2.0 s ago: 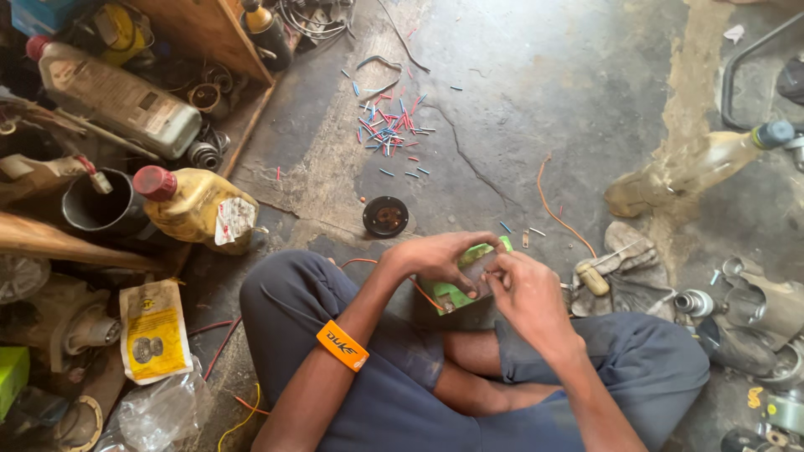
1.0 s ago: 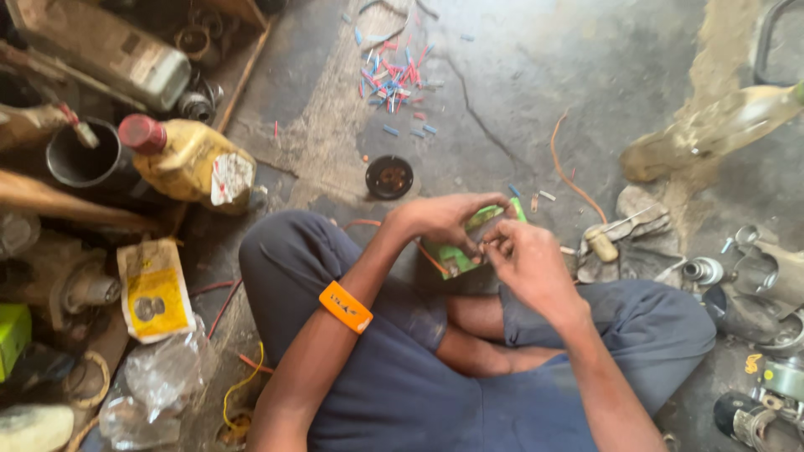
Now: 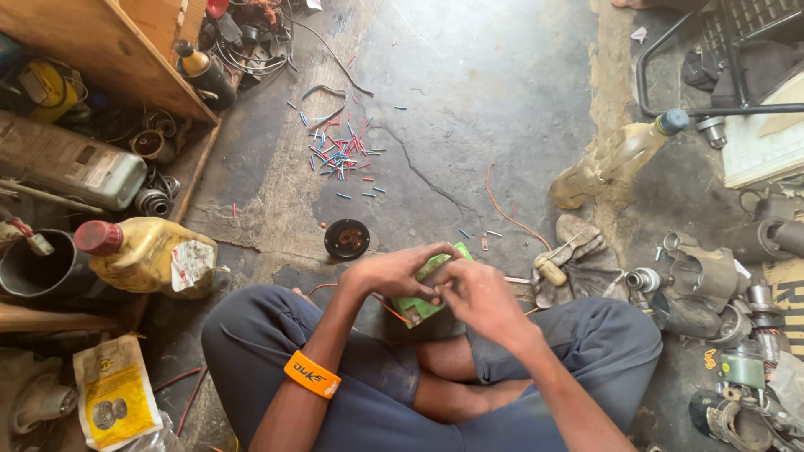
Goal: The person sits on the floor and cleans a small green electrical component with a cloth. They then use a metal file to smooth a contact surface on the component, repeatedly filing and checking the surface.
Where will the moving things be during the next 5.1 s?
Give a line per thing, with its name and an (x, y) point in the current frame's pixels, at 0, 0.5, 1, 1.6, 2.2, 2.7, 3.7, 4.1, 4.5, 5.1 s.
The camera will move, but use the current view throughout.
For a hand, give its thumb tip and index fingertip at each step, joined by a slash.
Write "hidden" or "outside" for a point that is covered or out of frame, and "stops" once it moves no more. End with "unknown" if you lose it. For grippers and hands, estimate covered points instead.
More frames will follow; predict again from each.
small metal coil spring: hidden hidden hidden (531, 222) (665, 335) (654, 374) (532, 297) (509, 260) (498, 241) (488, 225)
brown sandpaper piece: (435, 279) (436, 285) (442, 280) (449, 279) (451, 281) (449, 279) (454, 279) (450, 278) (446, 277) (457, 277)
right hand: (444, 289)/(443, 281) (447, 286)/(446, 280) (455, 277)/(456, 270) (535, 232)/(533, 219) (676, 361)/(672, 331) (669, 379)/(655, 353) (547, 305)/(548, 294) (454, 277)/(454, 270) (451, 282)/(455, 275) (489, 223)/(489, 219)

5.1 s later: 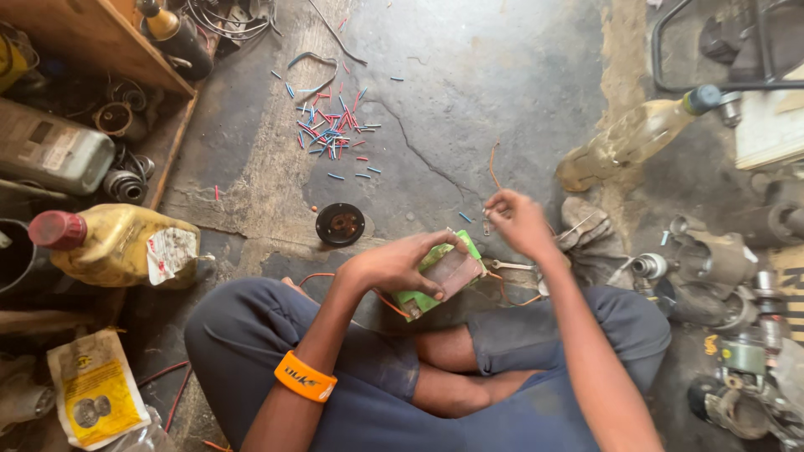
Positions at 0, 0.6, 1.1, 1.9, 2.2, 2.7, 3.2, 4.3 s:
flat silver metal contact strip: hidden (462, 234) (458, 231) (485, 210) (491, 210) (499, 223) (474, 263) (452, 292)
right hand: (487, 210)/(487, 206) (481, 221)/(482, 214) (470, 243)/(470, 233) (494, 207)/(489, 208) (503, 207)/(497, 210) (512, 215)/(503, 213) (484, 274)/(478, 264) (464, 298)/(467, 300)

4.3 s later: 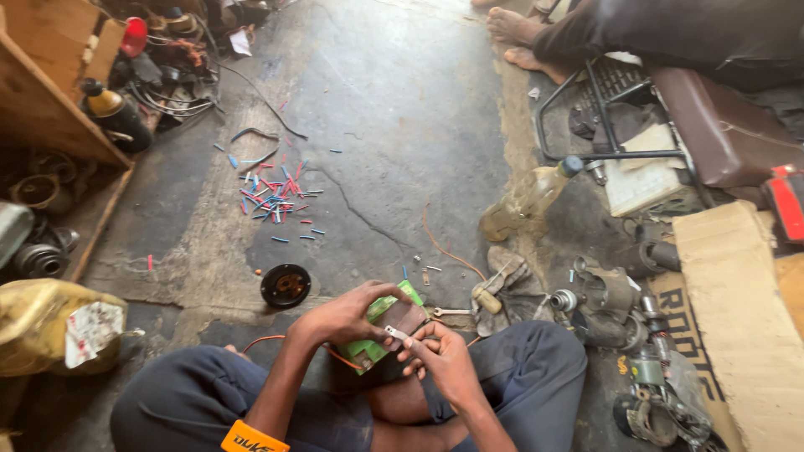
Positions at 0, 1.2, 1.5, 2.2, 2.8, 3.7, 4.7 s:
flat silver metal contact strip: (398, 335) (389, 325) (387, 330) (400, 318) (383, 329) (405, 313) (396, 317)
brown sandpaper piece: (402, 320) (390, 317) (388, 319) (384, 323) stops
left hand: (388, 349)/(406, 301) (383, 344)/(394, 300) (378, 347)/(390, 302) (373, 348)/(398, 304) (372, 350)/(397, 302) (372, 345)/(373, 298) (373, 345)/(372, 295)
right hand: (410, 340)/(412, 343) (401, 337)/(399, 357) (402, 341)/(399, 361) (404, 335)/(403, 357) (396, 341)/(396, 362) (404, 329)/(403, 352) (398, 337)/(398, 355)

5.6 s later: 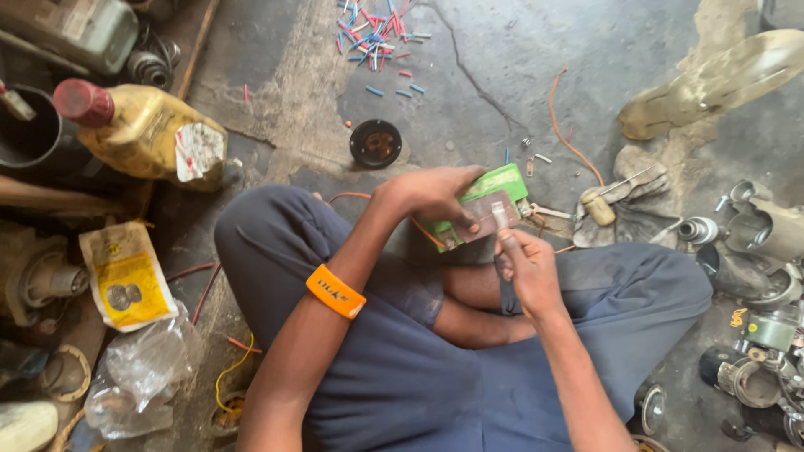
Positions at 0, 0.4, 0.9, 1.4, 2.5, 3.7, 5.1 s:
flat silver metal contact strip: (500, 216) (488, 222) (485, 223) (497, 213) (496, 223) (503, 207) (503, 200)
right hand: (503, 234)/(498, 256) (493, 240)/(486, 260) (495, 241)/(488, 263) (502, 234)/(501, 245) (506, 227)/(494, 239) (504, 220)/(495, 246) (505, 214)/(498, 239)

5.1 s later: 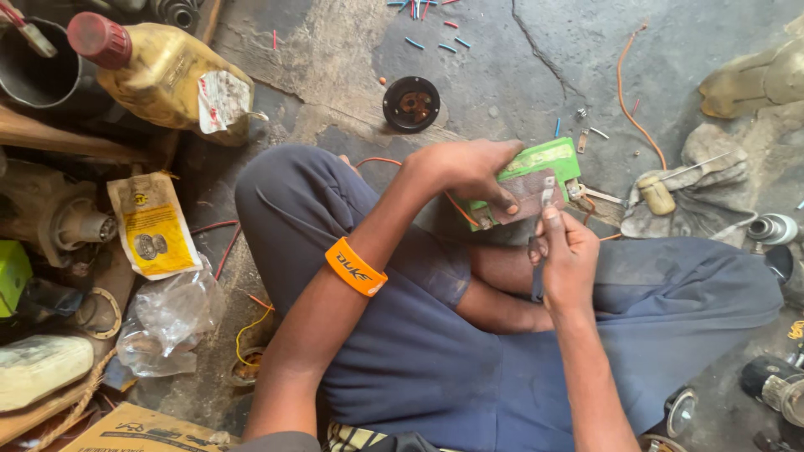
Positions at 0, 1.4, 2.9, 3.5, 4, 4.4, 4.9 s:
flat silver metal contact strip: (548, 192) hidden (556, 196) (525, 205) (522, 204) (520, 204) (528, 205)
right hand: (548, 209)/(536, 236) (545, 219)/(531, 228) (553, 216)/(539, 242) (528, 223)/(539, 233) (534, 230)/(537, 223) (527, 224)/(546, 209) (544, 219)/(547, 215)

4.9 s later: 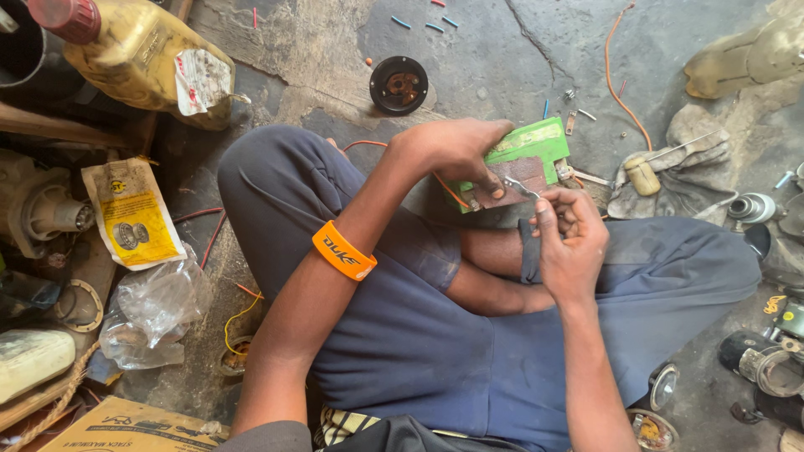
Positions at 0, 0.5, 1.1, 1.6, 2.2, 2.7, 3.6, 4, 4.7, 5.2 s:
flat silver metal contact strip: (523, 188) (524, 190) (523, 188) (525, 195) (487, 217) hidden hidden hidden (537, 198) (522, 191)
brown sandpaper piece: (515, 181) (513, 181) (512, 180) (512, 179) (514, 180) (523, 166) (527, 162) (537, 156) (518, 170) (516, 177)
left hand: (496, 198)/(502, 144) (495, 198)/(503, 144) (494, 198)/(500, 143) (494, 199)/(500, 143) (496, 197)/(500, 142) (504, 184)/(553, 96) (526, 173)/(545, 144) (541, 163)/(547, 139) (525, 176)/(535, 157) (485, 201)/(536, 175)
right hand: (540, 203)/(542, 198) (554, 195)/(545, 194) (544, 197)/(545, 192) (539, 203)/(549, 194) (543, 205)/(551, 198) (499, 210)/(511, 188) (530, 202)/(541, 207) (521, 208)/(527, 205) (545, 209)/(541, 206) (527, 196)/(515, 212)

